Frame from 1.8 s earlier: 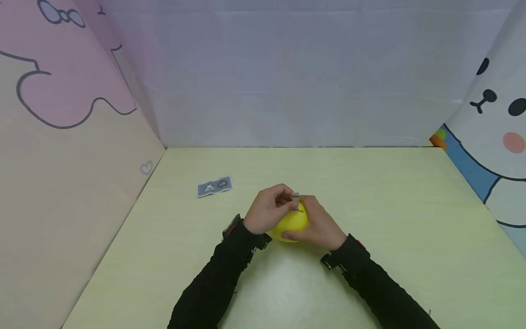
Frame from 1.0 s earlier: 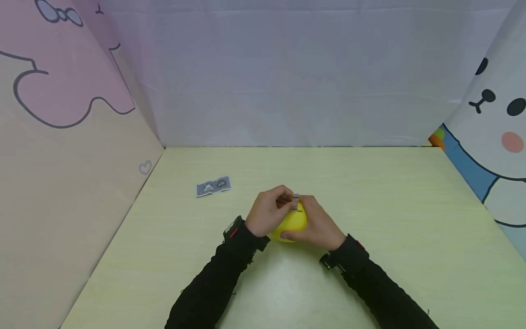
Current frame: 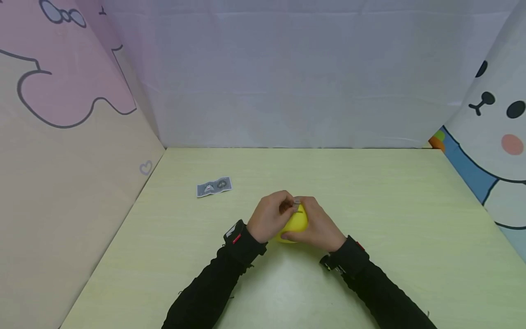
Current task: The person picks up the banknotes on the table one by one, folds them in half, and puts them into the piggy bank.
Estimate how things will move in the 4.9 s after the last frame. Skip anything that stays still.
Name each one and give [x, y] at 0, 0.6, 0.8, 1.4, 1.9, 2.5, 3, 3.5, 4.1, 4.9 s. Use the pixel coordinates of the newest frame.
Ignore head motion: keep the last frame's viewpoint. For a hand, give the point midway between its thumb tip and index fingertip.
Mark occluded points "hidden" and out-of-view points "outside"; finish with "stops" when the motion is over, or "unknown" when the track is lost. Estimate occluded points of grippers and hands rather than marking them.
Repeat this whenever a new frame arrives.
left hand: [295, 208] [299, 204] [298, 204] [295, 206] [295, 211] [295, 213] [294, 214] [294, 215] [294, 214] [261, 178]

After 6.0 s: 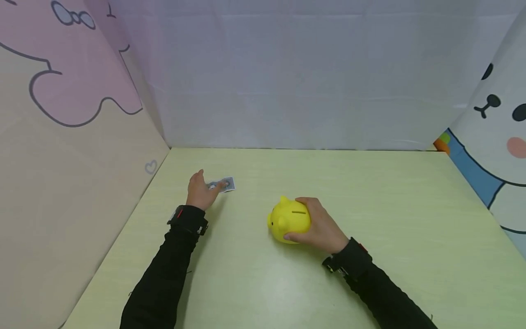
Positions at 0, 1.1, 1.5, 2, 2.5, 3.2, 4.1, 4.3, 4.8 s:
gray toy banknote: [219, 186] [218, 186] [216, 187] [217, 188] [219, 187] [239, 179] [274, 181] [282, 183] [293, 181]
left hand: [211, 176] [205, 188] [203, 191] [203, 193] [206, 190] [224, 182] [260, 184] [266, 185] [275, 184]
right hand: [290, 219] [290, 219] [289, 219] [289, 219] [289, 219] [289, 218] [298, 192] [299, 184] [302, 181]

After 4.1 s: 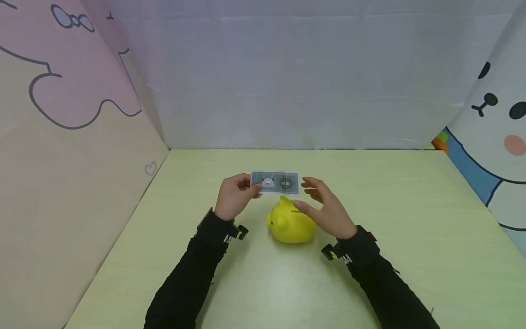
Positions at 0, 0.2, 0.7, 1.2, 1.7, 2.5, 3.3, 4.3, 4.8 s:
gray toy banknote: [275, 182] [282, 183] [294, 182] [295, 183] [295, 183] [296, 184] [301, 189] [297, 190] [295, 188]
left hand: [260, 184] [266, 185] [276, 185] [277, 186] [276, 185] [271, 178] [287, 189] stops
right hand: [298, 191] [299, 184] [302, 181] [307, 185] [307, 186] [307, 187] [301, 187] [305, 184] [308, 182]

